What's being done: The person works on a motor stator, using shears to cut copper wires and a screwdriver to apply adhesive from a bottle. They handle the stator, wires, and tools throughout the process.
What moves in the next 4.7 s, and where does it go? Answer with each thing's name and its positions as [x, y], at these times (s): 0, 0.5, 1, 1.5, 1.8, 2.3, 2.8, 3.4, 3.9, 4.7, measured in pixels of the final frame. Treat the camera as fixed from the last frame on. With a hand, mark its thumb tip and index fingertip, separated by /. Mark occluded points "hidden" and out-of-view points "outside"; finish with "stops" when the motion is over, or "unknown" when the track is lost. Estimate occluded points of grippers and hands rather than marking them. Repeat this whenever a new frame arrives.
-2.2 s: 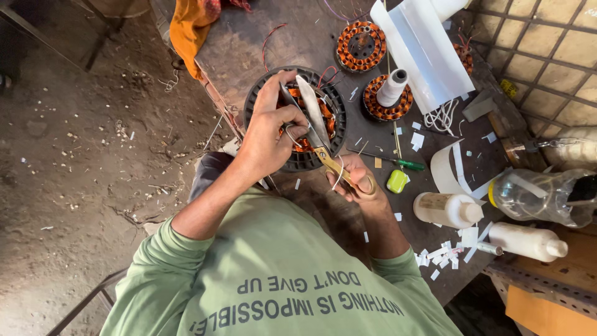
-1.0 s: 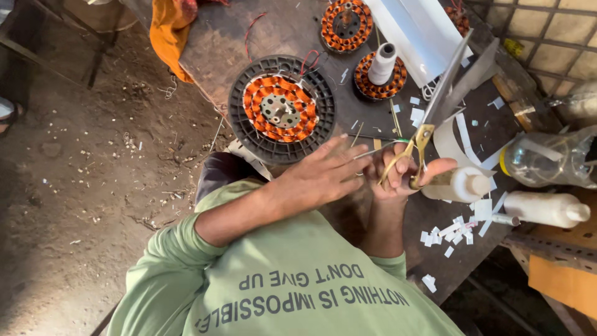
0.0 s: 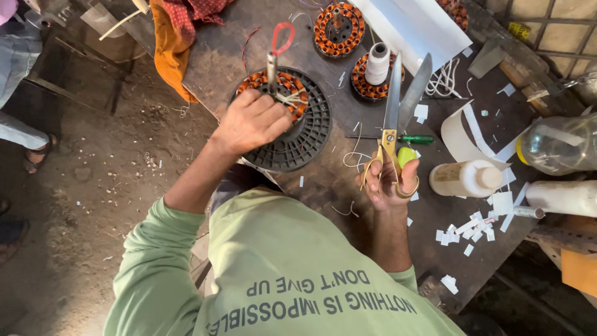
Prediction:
brass-handled shears: [389, 140] [343, 164] [324, 166] [307, 149] [299, 123] [288, 104] [332, 128] [329, 124] [324, 130] [323, 111]
copper-wound stator with red leads: [272, 97] [282, 105] [282, 103] [274, 109] [280, 109] [279, 111] [278, 108] [278, 110] [280, 109] [275, 110]
left hand: [282, 118]/[285, 117] [286, 83]/[270, 64] [277, 53]/[291, 70] [256, 25]/[292, 76] [263, 30]/[286, 55] [259, 40]/[287, 57] [290, 70]/[287, 66] [303, 102]/[299, 95] [303, 85]/[303, 87] [297, 87]/[297, 82]
right hand: [421, 161]/[376, 167] [388, 191]/[337, 194] [373, 190]/[324, 196] [349, 180]/[308, 182] [324, 168]/[294, 154] [290, 158]/[278, 139] [335, 176]/[325, 153] [332, 159]/[328, 144] [314, 163]/[322, 142] [310, 140]/[331, 138]

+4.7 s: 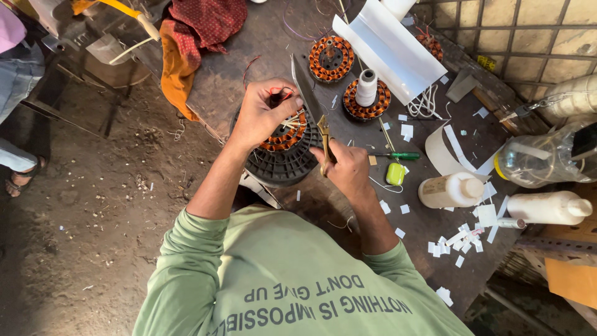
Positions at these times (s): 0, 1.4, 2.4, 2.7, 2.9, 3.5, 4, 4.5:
brass-handled shears: [323, 126] [327, 124] [325, 128] [329, 124] [329, 121] [324, 136] [324, 124] [338, 134]
left hand: [301, 103]/[300, 98] [302, 106]/[304, 99] [300, 112]/[304, 98] [301, 114]/[307, 101] [304, 110]/[303, 103] [296, 103]/[293, 99] [294, 111]/[300, 100] [297, 110]/[284, 76]
right hand: [311, 152]/[330, 151] [314, 152]/[338, 150] [305, 159]/[331, 147] [314, 146]/[334, 132] [316, 146]/[338, 144] [308, 180]/[336, 158] [308, 148]/[335, 140] [329, 165]/[337, 132]

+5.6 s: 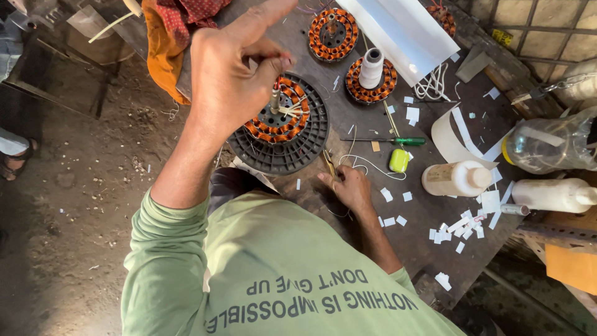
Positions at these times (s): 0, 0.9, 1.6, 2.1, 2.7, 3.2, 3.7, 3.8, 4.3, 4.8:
brass-handled shears: [328, 161] [323, 139] stops
copper-wound stator with red leads: [277, 110] [269, 92] [257, 20] [242, 4] stops
copper-wound stator: [370, 80] [370, 80] [370, 80] [370, 80] [370, 80] [370, 80] [370, 80] [370, 80] [370, 80] [355, 72]
white thread spool: [371, 69] [371, 69] [371, 69] [371, 69] [371, 69] [371, 69] [395, 66] [414, 68] [417, 91] [410, 72]
left hand: [275, 54]/[291, 0] [198, 221]/[185, 215] [177, 193]/[174, 192] [183, 192]/[181, 190] [250, 202]/[255, 195] [252, 186]/[254, 176] [221, 169]/[219, 168] [219, 177]/[214, 174] [213, 182]/[210, 180] [212, 187]/[209, 185]
right hand: [320, 176]/[337, 176] [316, 126]/[323, 112] outside outside [316, 13]/[315, 9] [315, 34]/[322, 8] [387, 64]/[408, 47] [407, 71]/[433, 60] [412, 91]/[435, 75] [356, 48]/[361, 42]

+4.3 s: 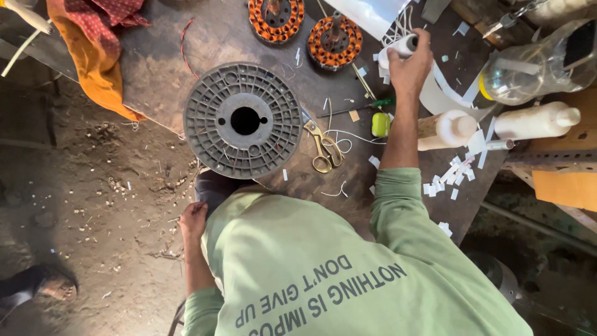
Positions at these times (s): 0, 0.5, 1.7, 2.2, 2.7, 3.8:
copper-wound stator with red leads: outside outside outside outside outside [354, 14]
copper-wound stator: [335, 42] [326, 42] [222, 136] [231, 123] [229, 129] [243, 100]
left hand: [209, 195]/[205, 192] [210, 199]/[205, 197] [251, 194]/[186, 157] [273, 164]/[219, 127] [270, 165]/[216, 130] [269, 149]/[206, 89]
right hand: [391, 50]/[413, 28] [323, 17]/[327, 9] outside outside outside [353, 52]/[356, 34]

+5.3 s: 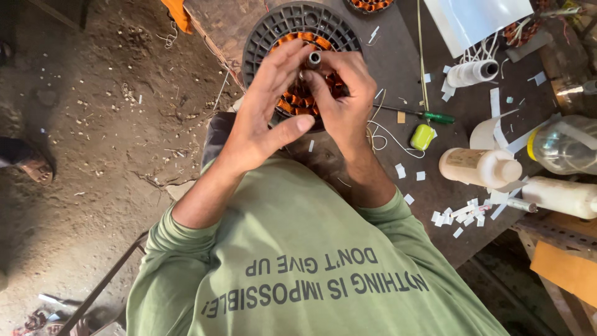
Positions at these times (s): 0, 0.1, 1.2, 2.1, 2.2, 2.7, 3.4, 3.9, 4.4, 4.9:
copper-wound stator: [308, 75] [307, 77] [308, 72] [304, 80] [307, 79] [305, 82] [303, 85] [303, 83] [305, 81] [299, 88]
left hand: [310, 124]/[291, 50] [303, 114]/[285, 43] [307, 119]/[277, 47] [292, 88]/[291, 39] [294, 93]/[294, 45] [289, 85]/[286, 53] [303, 91]/[306, 68] [302, 84]/[300, 56] [301, 80]/[298, 50] [296, 80]/[293, 50]
right hand: [309, 73]/[318, 57] [311, 69]/[321, 49] [358, 35]/[363, 28] [541, 148]/[568, 59] [529, 108]/[537, 36] [308, 95]/[313, 61] [327, 81]/[332, 52] [313, 61]/[318, 35] [316, 73]/[322, 52] [285, 42]/[283, 46]

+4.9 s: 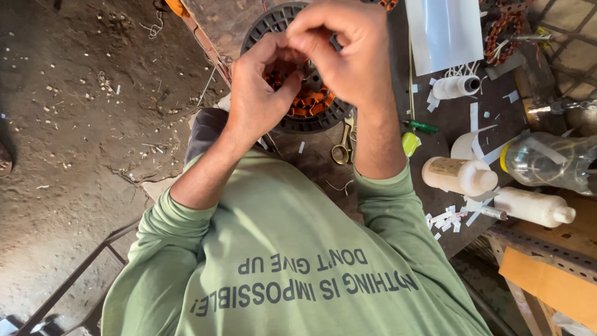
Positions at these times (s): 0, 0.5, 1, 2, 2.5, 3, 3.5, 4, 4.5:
copper-wound stator: [303, 78] [301, 73] [305, 74] [302, 72] [302, 72] [300, 73] [314, 79] [310, 99] [298, 78]
left hand: [298, 72]/[299, 40] [288, 78]/[290, 57] [299, 74]/[295, 47] [301, 77]/[303, 46] [305, 76]/[297, 47] [295, 78]/[295, 47] [291, 84]/[304, 54] [312, 110]/[313, 83] [298, 132]/[312, 118]
right hand: [295, 30]/[294, 33] [327, 76]/[334, 51] [310, 73]/[324, 46] [372, 44]/[385, 14] [333, 74]/[338, 35] [327, 69]/[337, 41] [352, 71]/[356, 48] [354, 80]/[361, 73] [362, 106]/[362, 84]

